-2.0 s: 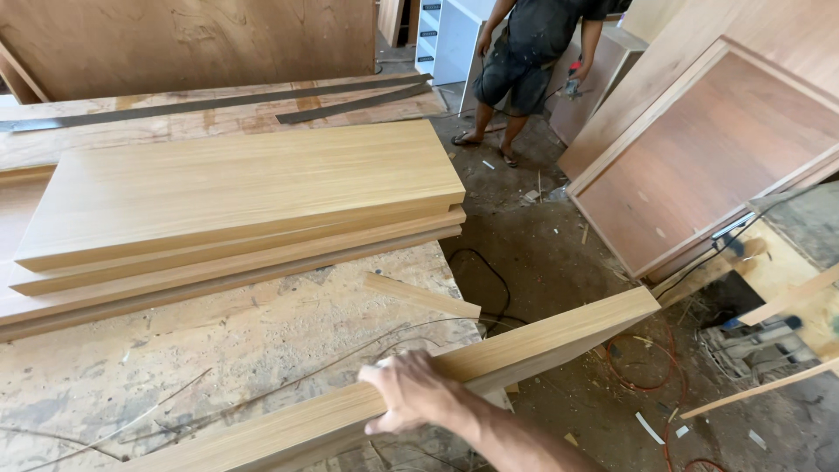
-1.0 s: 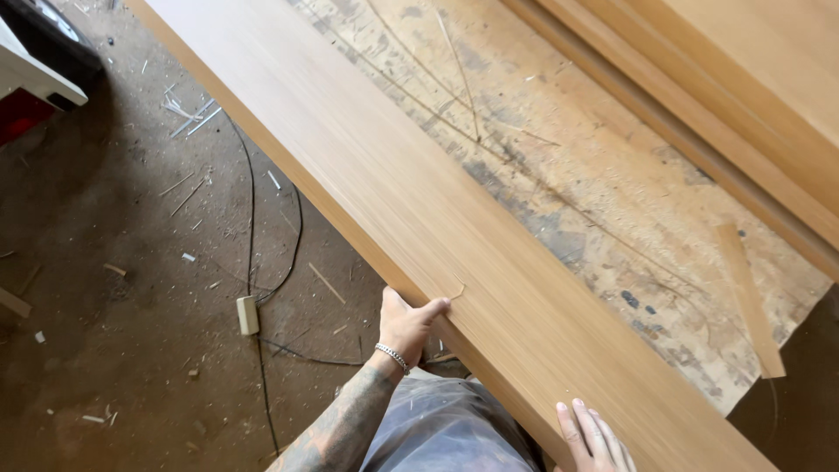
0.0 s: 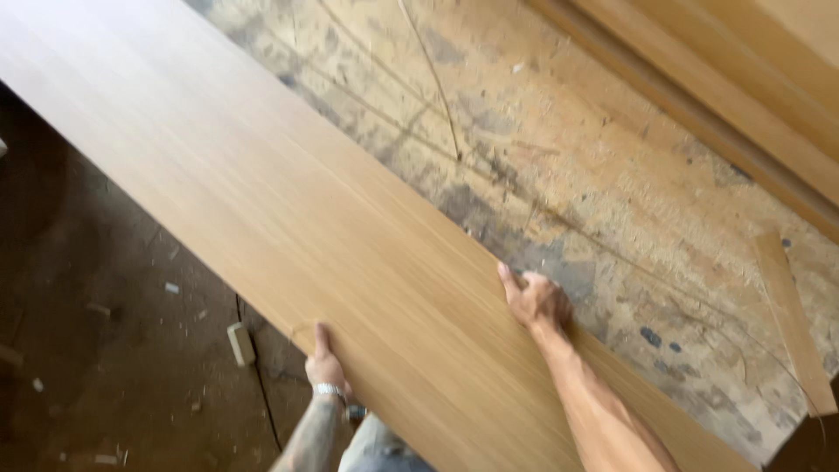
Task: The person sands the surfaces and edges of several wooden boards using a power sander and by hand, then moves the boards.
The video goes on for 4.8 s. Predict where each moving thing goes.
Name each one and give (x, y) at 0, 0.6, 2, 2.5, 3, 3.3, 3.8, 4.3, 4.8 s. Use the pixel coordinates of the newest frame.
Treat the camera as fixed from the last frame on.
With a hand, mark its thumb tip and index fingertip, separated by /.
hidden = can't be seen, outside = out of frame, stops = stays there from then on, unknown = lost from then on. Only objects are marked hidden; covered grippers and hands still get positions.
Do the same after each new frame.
long light wood board: (347, 243) (406, 216) (686, 421) stops
teal power sander with yellow pad: hidden hidden outside outside outside (58, 303) outside outside outside
left hand: (322, 319)/(335, 343) (398, 287)/(408, 326) unknown
right hand: (502, 268)/(521, 299) (575, 230)/(598, 262) outside outside outside (145, 338)/(166, 282) outside outside outside

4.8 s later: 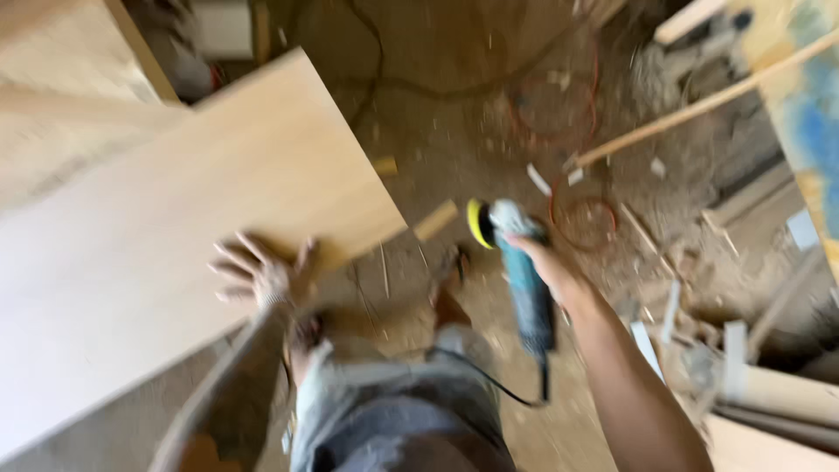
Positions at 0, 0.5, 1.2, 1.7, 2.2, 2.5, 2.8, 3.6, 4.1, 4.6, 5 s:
teal power sander with yellow pad: (523, 273) (469, 248) (447, 216) (402, 135) (376, 82) (413, 150) (452, 220) (503, 267) (444, 363) (158, 418) outside
left hand: (307, 239)/(239, 230) (351, 251)/(250, 232) (354, 253)/(253, 230) (346, 273)/(261, 234) (347, 264)/(263, 237) (338, 268)/(259, 232) (352, 258)/(257, 236) (351, 269)/(259, 248) (349, 462)/(338, 443) outside outside
right hand: (483, 237)/(529, 224) (445, 218)/(447, 248) (429, 185)/(433, 217) (385, 107)/(390, 140) (356, 56)/(366, 89) (393, 118)/(399, 149) (429, 188)/(433, 222) (488, 232)/(485, 257) (472, 306)/(461, 302) (221, 379)/(157, 317) outside

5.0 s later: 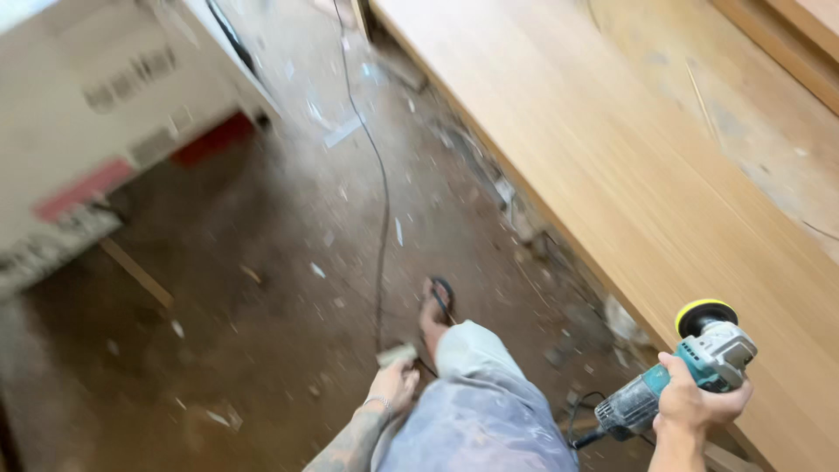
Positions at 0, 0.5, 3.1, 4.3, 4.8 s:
teal power sander with yellow pad: (675, 378) (537, 190) (379, 78) (383, 79) (408, 123)
left hand: (411, 355)/(414, 347) (363, 117)/(358, 119) (461, 28)/(447, 21) (453, 32)/outside (452, 31)/outside
right hand: (663, 332)/(736, 359) (524, 173)/(579, 176) (369, 69)/(395, 82) (370, 68)/(393, 84) (399, 108)/(425, 128)

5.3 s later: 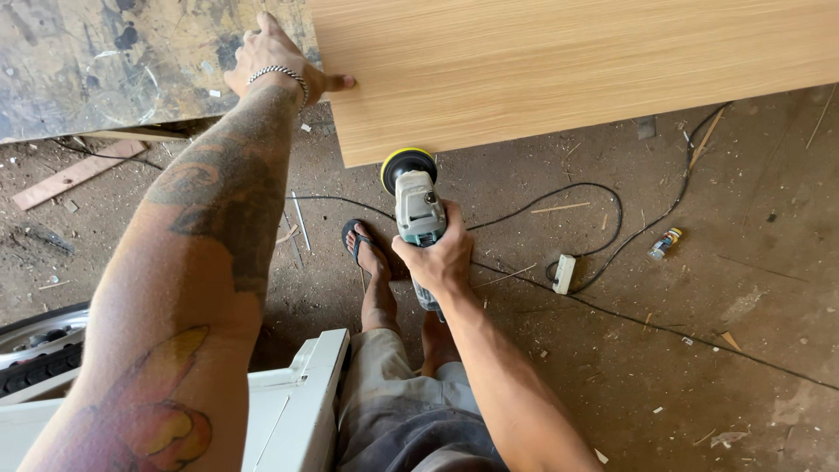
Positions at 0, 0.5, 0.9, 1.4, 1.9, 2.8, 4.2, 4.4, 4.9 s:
teal power sander with yellow pad: (419, 226) (503, 216) (557, 207) (631, 191) (592, 191) (690, 175) (837, 151) (793, 158) (663, 164)
left hand: (357, 85)/(268, 31) (351, 83)/(263, 38) (348, 82)/(259, 41) (345, 77)/(249, 50) (567, 59)/outside (547, 72)/outside (559, 67)/outside (547, 71)/outside (542, 69)/outside
right hand: (399, 239)/(430, 211) (481, 220)/(515, 198) (533, 212)/(570, 189) (611, 196)/(652, 169) (563, 209)/(606, 182) (662, 178)/(700, 159) (813, 148)/outside (774, 158)/(809, 139) (641, 179)/(677, 149)

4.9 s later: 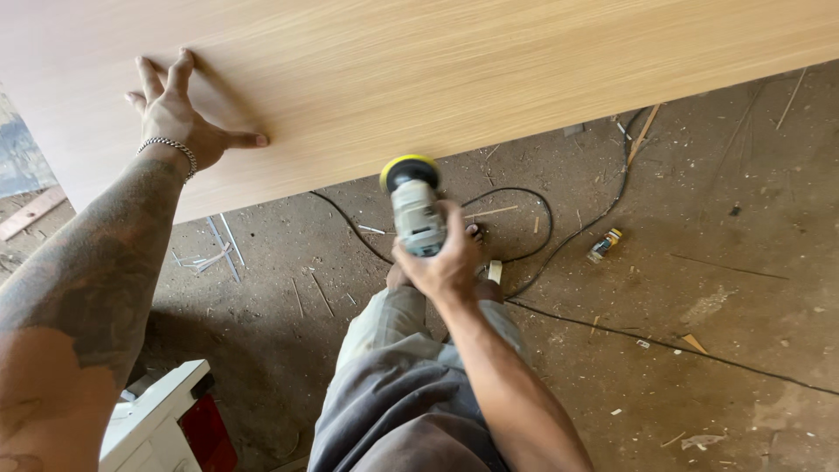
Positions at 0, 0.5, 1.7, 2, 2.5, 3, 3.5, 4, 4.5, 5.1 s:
teal power sander with yellow pad: (419, 226) (516, 211) (760, 160) (812, 144) outside outside outside outside outside outside
left hand: (264, 147)/(192, 60) (434, 91)/(341, 6) (509, 71)/outside (520, 39)/outside (493, 75)/outside outside outside outside outside outside
right hand: (396, 243)/(433, 210) (492, 223)/(531, 197) (728, 167)/(777, 139) (780, 150)/(830, 123) outside outside outside outside outside outside

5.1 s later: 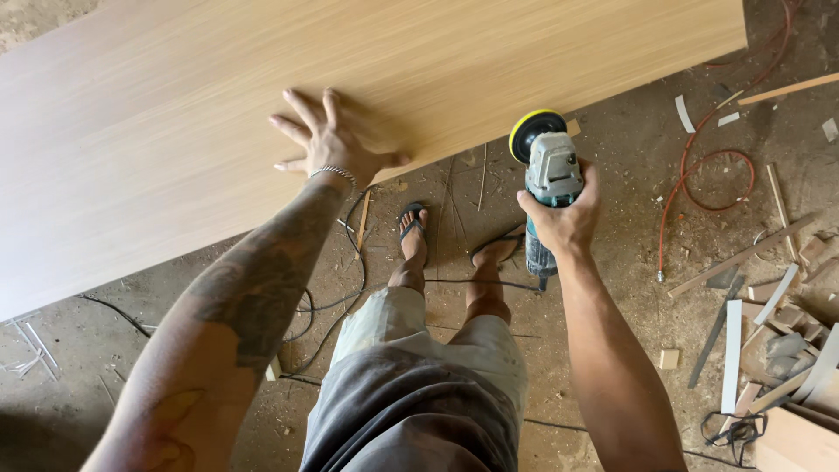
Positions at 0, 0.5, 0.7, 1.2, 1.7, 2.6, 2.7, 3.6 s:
teal power sander with yellow pad: (549, 190) (619, 163) (653, 150) (726, 131) (695, 144) (751, 260) (745, 281) (198, 270)
left hand: (400, 161)/(320, 94) (393, 165)/(328, 109) (392, 166)/(328, 111) (396, 164)/(321, 106) (398, 164)/(317, 106) (400, 184)/(354, 128) (410, 208)/(366, 163) (279, 332)/(253, 300)
right hand: (520, 197)/(563, 163) (591, 172)/(634, 137) (623, 159)/(666, 123) (695, 136)/(741, 109) (673, 156)/(709, 118) (809, 253)/(743, 239) (803, 276)/(733, 257) (296, 228)/(283, 221)

